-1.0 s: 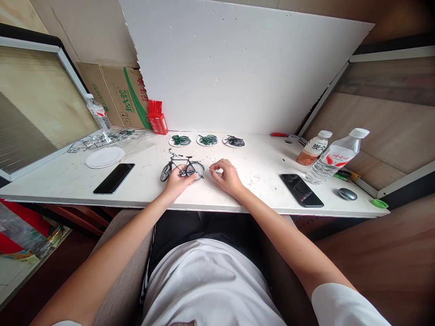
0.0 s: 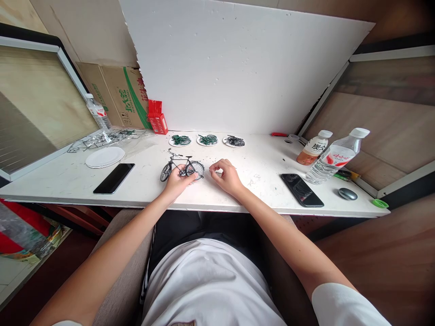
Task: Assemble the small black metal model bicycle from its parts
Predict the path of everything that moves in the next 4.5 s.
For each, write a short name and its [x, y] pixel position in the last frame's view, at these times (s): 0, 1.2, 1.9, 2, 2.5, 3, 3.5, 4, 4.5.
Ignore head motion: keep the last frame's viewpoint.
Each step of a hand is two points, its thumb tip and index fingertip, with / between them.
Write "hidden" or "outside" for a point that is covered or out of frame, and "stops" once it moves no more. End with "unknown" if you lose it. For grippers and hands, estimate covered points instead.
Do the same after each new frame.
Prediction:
right hand: [212, 171]/[210, 171] [210, 170]/[209, 172] [209, 171]/[207, 173] [209, 172]/[207, 173] [209, 172]/[207, 173] [208, 176]/[210, 170] [208, 177]/[207, 173] [214, 182]/[205, 180] [210, 180]/[204, 178]

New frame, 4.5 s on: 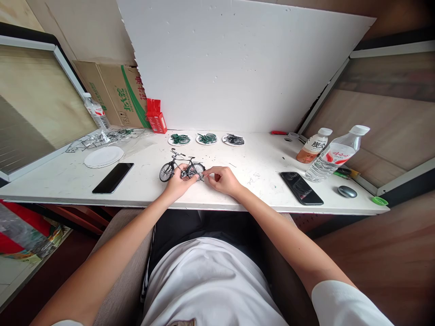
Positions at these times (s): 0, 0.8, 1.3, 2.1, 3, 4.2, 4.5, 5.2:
left hand: [198, 176]/[189, 168] [199, 177]/[190, 170] [201, 177]/[192, 169] [203, 179]/[195, 171] [201, 180]/[197, 171] stops
right hand: [209, 179]/[203, 177] [207, 175]/[203, 177] [210, 176]/[203, 180] [212, 175]/[205, 176] [211, 177]/[205, 178] [210, 175]/[210, 166] [209, 168]/[209, 172] [208, 168]/[209, 175]

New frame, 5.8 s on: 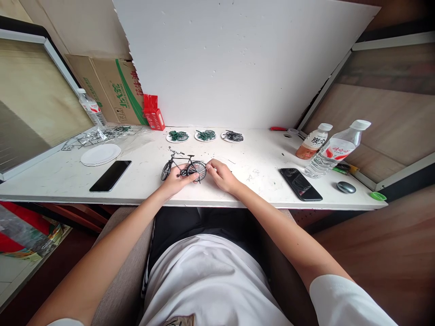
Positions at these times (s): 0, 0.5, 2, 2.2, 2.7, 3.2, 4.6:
small black model bicycle: [184, 168] [171, 160] [161, 159] [165, 161] [180, 165] stops
left hand: [200, 174]/[198, 170] [188, 162]/[185, 160] [177, 161]/[175, 160] [181, 163]/[180, 162] [198, 170]/[195, 167] [198, 173]/[196, 168] [198, 176]/[192, 169]
right hand: [207, 165]/[208, 172] [215, 153]/[215, 158] [204, 156]/[205, 158] [203, 153]/[202, 155] [203, 169]/[201, 168] [201, 171]/[200, 171] [205, 172]/[200, 174]

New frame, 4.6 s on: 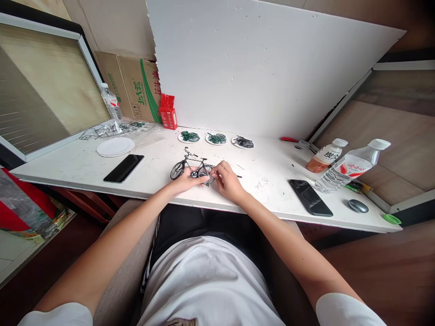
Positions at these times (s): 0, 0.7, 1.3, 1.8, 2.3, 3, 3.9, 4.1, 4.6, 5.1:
right hand: [216, 174]/[211, 176] [214, 173]/[210, 176] [213, 173]/[210, 176] [209, 176]/[210, 176] [210, 176]/[210, 177] [210, 177]/[209, 178] [209, 177]/[209, 177] [209, 177]/[209, 177] [209, 175]/[209, 176] [218, 164]/[216, 172]

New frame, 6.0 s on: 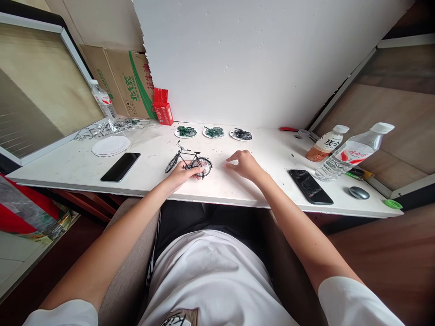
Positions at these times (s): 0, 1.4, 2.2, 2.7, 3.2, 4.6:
right hand: [222, 164]/[226, 164] [214, 162]/[211, 165] [218, 164]/[211, 166] [218, 166]/[210, 167] [224, 168]/[209, 169] [210, 170]/[213, 172]

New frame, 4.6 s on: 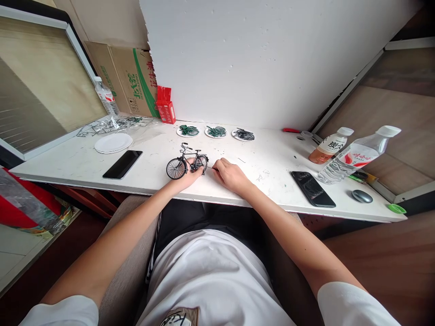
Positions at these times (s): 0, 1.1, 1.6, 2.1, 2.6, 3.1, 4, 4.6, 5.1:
small black model bicycle: [188, 163] [189, 164] [188, 164] [189, 164] [190, 164] [190, 163] [189, 163] [200, 172] [205, 175]

